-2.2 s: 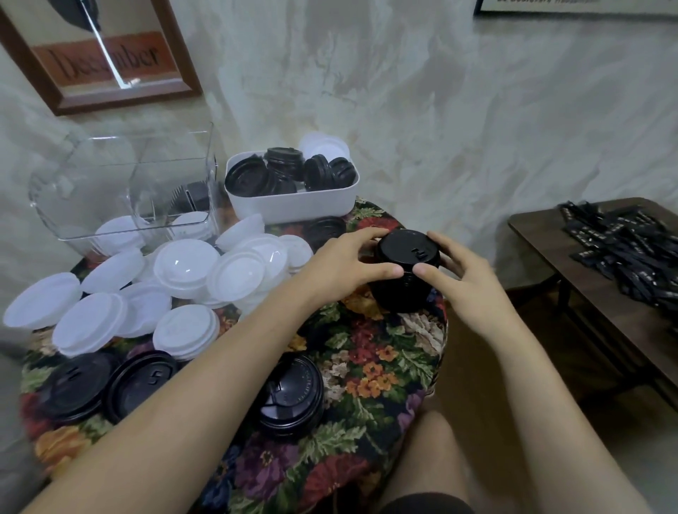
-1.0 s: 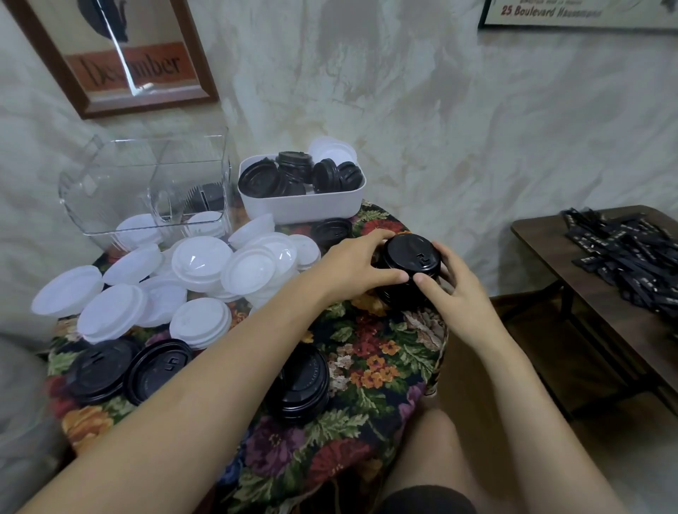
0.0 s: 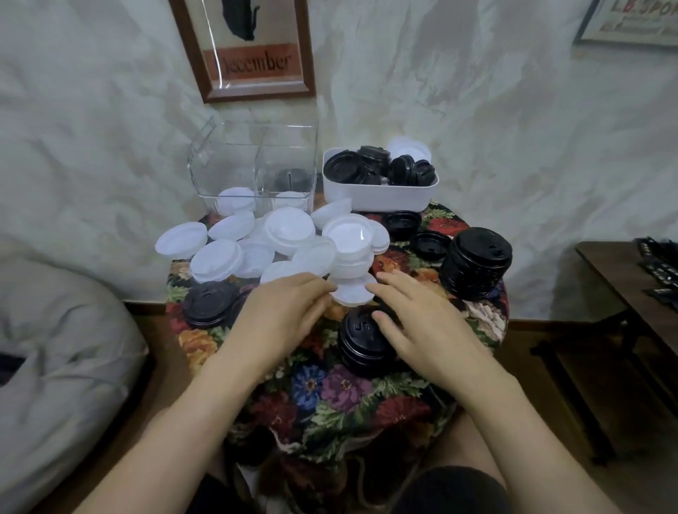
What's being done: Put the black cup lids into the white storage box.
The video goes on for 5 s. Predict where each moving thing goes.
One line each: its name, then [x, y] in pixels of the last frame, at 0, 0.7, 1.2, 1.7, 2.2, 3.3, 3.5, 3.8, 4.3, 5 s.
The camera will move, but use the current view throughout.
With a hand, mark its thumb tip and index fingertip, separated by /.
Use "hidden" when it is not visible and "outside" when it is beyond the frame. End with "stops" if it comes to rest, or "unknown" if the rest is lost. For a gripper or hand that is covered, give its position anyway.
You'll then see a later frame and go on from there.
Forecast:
stack of black cup lids: [367, 340] [366, 344] [348, 342] [348, 352] [348, 352] [349, 345] stops
black cup lid: [237, 308] [263, 304] [303, 284] [355, 301] [352, 300] [352, 323] [351, 324] [351, 324] [350, 326] hidden
black cup lid: [210, 302] [210, 302] [210, 302] [210, 302] [210, 302] [210, 302] [210, 302] [210, 302] [210, 302] [347, 322]
left hand: [328, 297]/[334, 287] [285, 346]/[288, 309] [283, 296]/[287, 292] [322, 305]/[335, 304] [324, 320]/[321, 325] [340, 362]/[338, 310] [338, 362]/[334, 309] [339, 360]/[336, 312] [271, 320]/[257, 297] [349, 345]/[340, 300]
right hand: [375, 309]/[367, 280] [353, 347]/[361, 299] [334, 366]/[347, 303] [348, 337]/[376, 272] [359, 326]/[363, 293] [342, 353]/[357, 297] [342, 358]/[354, 299] [338, 353]/[352, 303] [337, 359]/[355, 304] [337, 364]/[355, 306]

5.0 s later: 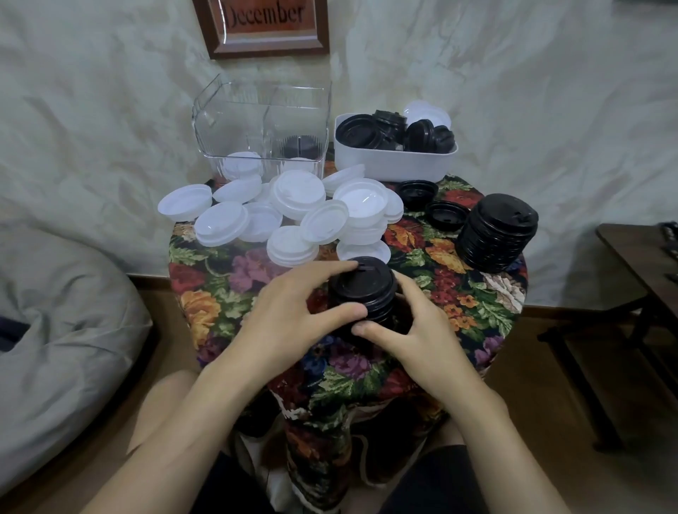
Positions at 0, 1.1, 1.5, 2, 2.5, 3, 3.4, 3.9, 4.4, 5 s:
stack of black cup lids: [367, 309] [365, 303] [366, 303] [362, 301] [360, 301] [362, 300] [386, 295] [390, 298] [389, 300] [407, 293]
black cup lid: [362, 282] [366, 283] [373, 285] [365, 286] [363, 285] [365, 286] [391, 279] [394, 282] [393, 288] [412, 278]
left hand: [363, 305]/[355, 260] [364, 324]/[353, 256] [366, 327]/[354, 264] [361, 328]/[356, 266] [361, 329]/[358, 267] [363, 327]/[359, 267] [388, 317]/[385, 261] [392, 320]/[385, 263] [395, 328]/[387, 261] [406, 318]/[398, 263]
right hand: [350, 326]/[371, 267] [362, 311]/[379, 271] [359, 308]/[380, 256] [363, 305]/[371, 254] [360, 305]/[358, 255] [359, 306]/[361, 252] [382, 299]/[384, 242] [387, 301]/[381, 244] [378, 306]/[387, 250] [406, 306]/[421, 251]

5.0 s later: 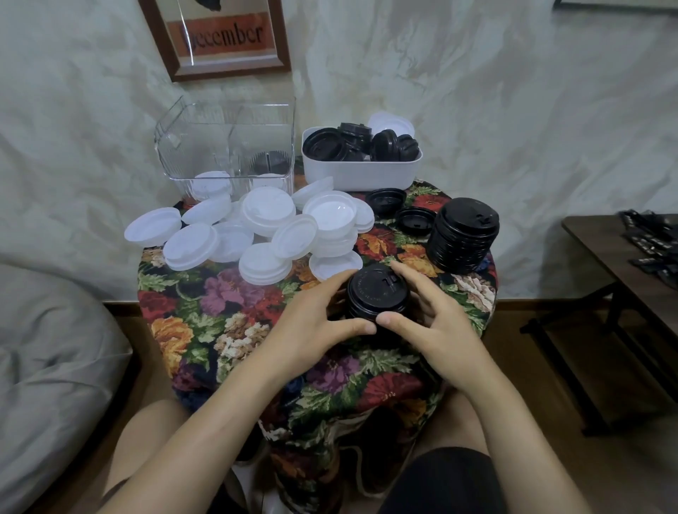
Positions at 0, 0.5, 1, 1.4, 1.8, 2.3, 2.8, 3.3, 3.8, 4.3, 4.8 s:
stack of black cup lids: [377, 302] [403, 294] [405, 290] [406, 290] [404, 292] [402, 301] [407, 299] [405, 298] [404, 299] [416, 298] [417, 296]
black cup lid: [378, 288] [404, 281] [405, 280] [405, 279] [404, 280] hidden hidden hidden hidden hidden hidden
black cup lid: [386, 201] [386, 201] [396, 194] [396, 173] [394, 219] [395, 265] [407, 276] [406, 277] [406, 278] [418, 281] [419, 281]
black cup lid: [415, 220] [415, 220] [415, 220] [415, 220] [415, 220] [415, 220] [415, 220] [415, 220] [415, 220] [418, 221] [404, 204]
left hand: [378, 328]/[368, 272] [383, 246]/[386, 222] [389, 207]/[381, 203] [386, 184]/[383, 183] [389, 218]/[384, 227] [377, 262]/[378, 243] [396, 274]/[392, 252] [400, 288]/[395, 252] [402, 292]/[395, 254] [401, 226]/[412, 208] [397, 205]/[394, 203]
right hand: [376, 315]/[388, 260] [401, 308]/[417, 260] [400, 306]/[418, 257] [401, 307]/[418, 257] [403, 306]/[418, 256] [400, 307]/[427, 249] [402, 309]/[424, 252] [409, 299]/[417, 259] [404, 302]/[413, 258] [412, 303]/[426, 260] [414, 304]/[427, 260]

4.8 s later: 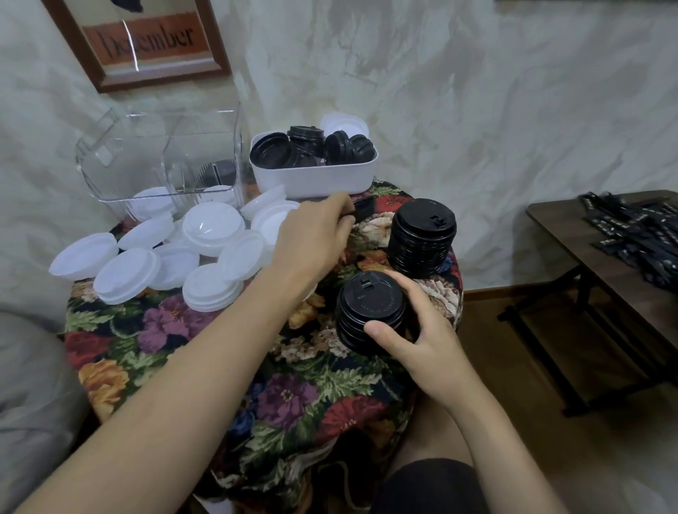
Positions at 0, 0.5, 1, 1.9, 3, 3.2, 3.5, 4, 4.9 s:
stack of black cup lids: [371, 313] [369, 323] [372, 317] [371, 318] [360, 307] [344, 301] [344, 301] [343, 303] [336, 296]
black cup lid: [359, 210] [355, 277] [345, 268] [373, 293] [363, 289] [346, 285] [347, 285] [346, 287] [340, 286]
left hand: [348, 213]/[345, 210] [318, 262]/[337, 248] [327, 257]/[329, 247] [357, 292]/[363, 262] [363, 337]/[354, 280] [347, 331]/[338, 275] [348, 331]/[336, 275] [346, 329]/[337, 273] [283, 155]/[284, 153]
right hand: [367, 323]/[380, 271] [368, 324]/[380, 272] [367, 323]/[380, 271] [373, 314]/[383, 271] [353, 314]/[363, 266] [337, 306]/[349, 255] [338, 308]/[348, 261] [334, 308]/[352, 261] [327, 310]/[347, 253]

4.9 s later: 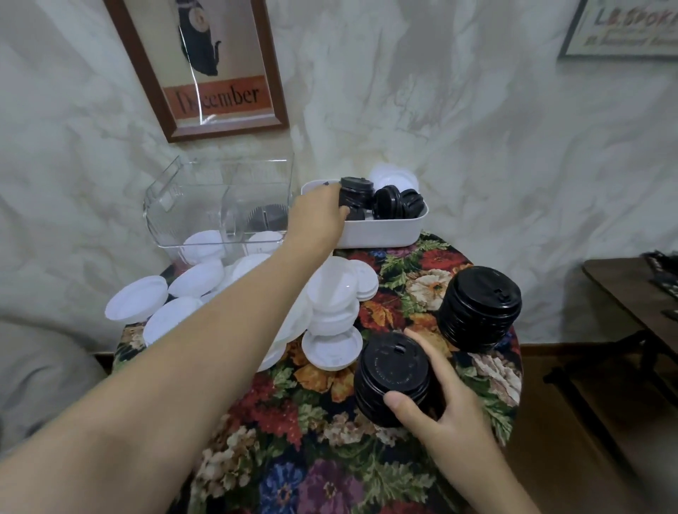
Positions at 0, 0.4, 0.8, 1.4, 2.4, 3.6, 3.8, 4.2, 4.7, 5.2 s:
stack of black cup lids: [394, 379] [394, 374] [396, 384] [393, 381] [393, 350] stops
black cup lid: [331, 198] [336, 188] [372, 320] [394, 354] [402, 312] [393, 332] stops
left hand: [336, 210]/[336, 207] [328, 197]/[328, 197] [354, 315]/[355, 317] [367, 342]/[374, 329] [400, 367]/[376, 308] [403, 370]/[370, 318] [401, 371]/[380, 313] [395, 374]/[382, 315] [400, 373]/[384, 318] [366, 340]/[363, 300]
right hand: [386, 398]/[406, 329] [388, 394]/[406, 325] [384, 389]/[401, 330] [384, 397]/[413, 317] [407, 325]/[405, 289] [386, 351]/[394, 296] [387, 354]/[393, 301] [388, 359]/[385, 305] [382, 361]/[387, 307] [387, 359]/[400, 304]

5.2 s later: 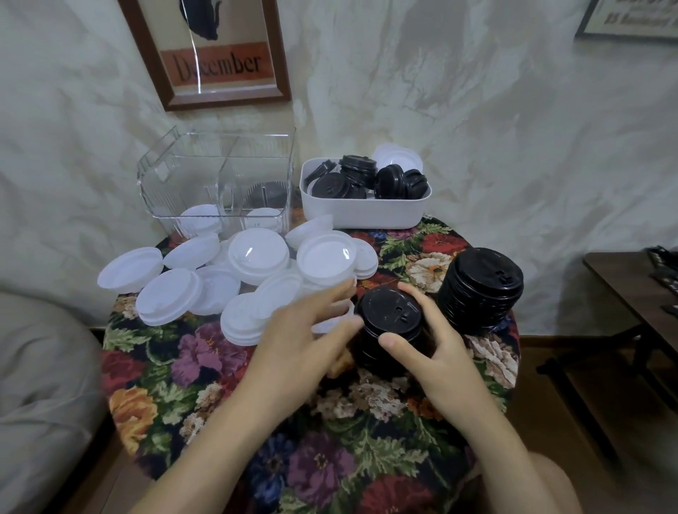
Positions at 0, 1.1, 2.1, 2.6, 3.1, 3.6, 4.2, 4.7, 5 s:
black cup lid: [331, 187] [385, 242] [388, 306] [390, 308] stops
left hand: [361, 317]/[360, 276] [414, 261]/[405, 202] [396, 322]/[387, 278] [390, 327]/[383, 281] [394, 345]/[383, 278] [390, 353]/[385, 282] [387, 355]/[378, 280] [387, 355]/[381, 285] [397, 356]/[386, 283]
right hand: [381, 336]/[398, 282] [381, 338]/[402, 283] [385, 340]/[412, 277] [397, 327]/[401, 287] [394, 329]/[396, 283] [381, 332]/[384, 275] [385, 338]/[386, 283] [379, 338]/[393, 288] [386, 338]/[398, 284]

